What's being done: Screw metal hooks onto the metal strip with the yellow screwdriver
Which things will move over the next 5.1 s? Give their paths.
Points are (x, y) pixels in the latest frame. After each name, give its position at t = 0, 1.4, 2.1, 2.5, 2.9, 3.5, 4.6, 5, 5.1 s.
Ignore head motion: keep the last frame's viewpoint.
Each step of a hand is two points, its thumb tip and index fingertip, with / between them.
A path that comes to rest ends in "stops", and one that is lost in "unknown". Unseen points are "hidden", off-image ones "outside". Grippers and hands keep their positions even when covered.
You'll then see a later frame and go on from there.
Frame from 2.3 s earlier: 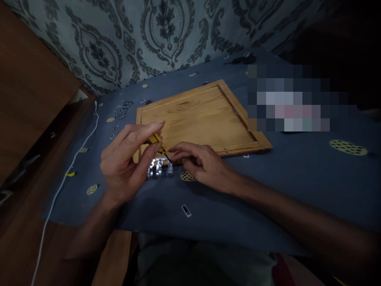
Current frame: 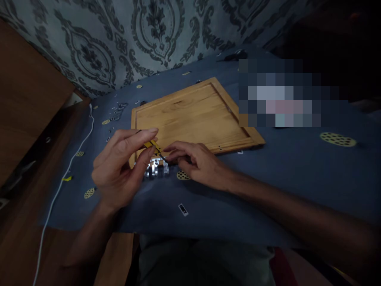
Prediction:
yellow and black screwdriver: (153, 146) (147, 147) (149, 146) (149, 147) (148, 146) stops
left hand: (154, 148)/(158, 128) (147, 145)/(146, 129) (147, 145)/(147, 130) (147, 144)/(150, 130) (148, 145)/(151, 131) (147, 144)/(148, 130) (155, 143)/(138, 132) (156, 148)/(138, 132) (155, 147)/(138, 133)

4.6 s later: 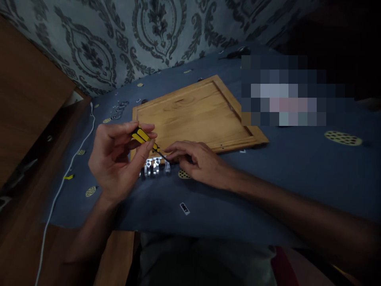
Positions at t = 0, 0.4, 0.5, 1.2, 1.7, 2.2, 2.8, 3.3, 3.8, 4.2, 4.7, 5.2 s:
left hand: (157, 141)/(140, 130) (159, 146)/(140, 130) (157, 145)/(140, 131) (153, 140)/(133, 133) (154, 141)/(134, 132) (153, 140)/(137, 133) (151, 139)/(140, 130) (155, 139)/(143, 127) (151, 139)/(140, 126) (147, 137)/(135, 127) (151, 138)/(141, 128) (152, 138)/(146, 129)

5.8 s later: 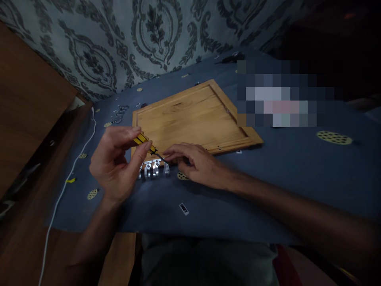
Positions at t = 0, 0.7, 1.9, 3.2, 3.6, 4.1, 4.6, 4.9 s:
left hand: (151, 141)/(141, 134) (150, 142)/(140, 135) (152, 140)/(141, 134) (154, 136)/(145, 130) (156, 139)/(146, 130) (155, 141)/(154, 130) (141, 134)/(139, 130) (147, 137)/(145, 132)
right hand: (181, 165)/(161, 157) (181, 166)/(161, 156) (181, 165)/(161, 157) (181, 165)/(160, 157) (181, 165)/(161, 157) (181, 165)/(161, 157) (180, 164)/(161, 158) (166, 163)/(159, 161)

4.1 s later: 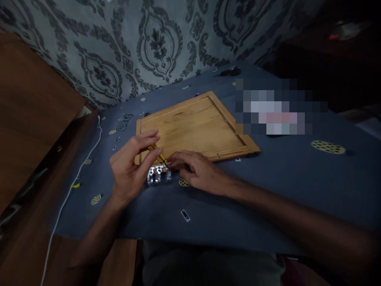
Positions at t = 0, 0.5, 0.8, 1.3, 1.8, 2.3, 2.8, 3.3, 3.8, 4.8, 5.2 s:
yellow and black screwdriver: (158, 155) (150, 153) (153, 154) (149, 150) (150, 150) (152, 150) (153, 152) (152, 152) (153, 152) (143, 150) (146, 151)
left hand: (158, 149)/(158, 140) (146, 143)/(144, 140) (151, 145)/(150, 141) (154, 146)/(144, 133) (153, 147)/(144, 132) (153, 146)/(151, 130) (156, 150)/(152, 131) (156, 149)/(153, 129) (157, 149)/(153, 129) (146, 148)/(141, 129) (149, 148)/(146, 131)
right hand: (183, 172)/(164, 164) (181, 171)/(163, 164) (168, 170)/(162, 168) (168, 163)/(160, 160) stops

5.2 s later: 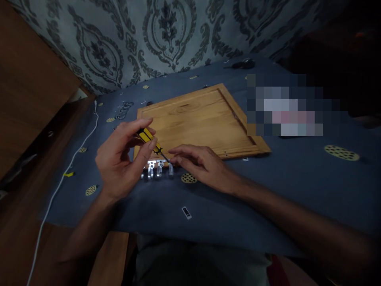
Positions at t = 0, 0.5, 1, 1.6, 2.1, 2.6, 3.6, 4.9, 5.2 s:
yellow and black screwdriver: (153, 143) (158, 145) (159, 144) (159, 145) (160, 144) stops
left hand: (156, 140)/(156, 118) (159, 142)/(160, 119) (161, 141)/(162, 121) (161, 142)/(162, 122) (162, 142)/(163, 119) (165, 144)/(162, 120) (164, 144)/(167, 121) (166, 145)/(167, 125) (167, 146)/(167, 125)

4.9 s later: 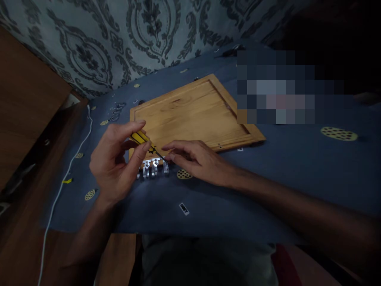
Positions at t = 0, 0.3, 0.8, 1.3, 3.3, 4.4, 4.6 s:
yellow and black screwdriver: (147, 145) (148, 144) (148, 145) (146, 145) (141, 146) (136, 138) (136, 139)
left hand: (152, 144)/(148, 122) (154, 144)/(147, 123) (153, 144)/(146, 120) (148, 142)/(144, 124) (148, 151)/(140, 130) (138, 139)/(131, 118) (143, 143)/(135, 119)
right hand: (168, 155)/(159, 150) (169, 155)/(159, 150) (169, 155)/(159, 149) (166, 158)/(159, 154) (169, 161)/(161, 157) (170, 145)/(158, 141) (171, 147)/(160, 144)

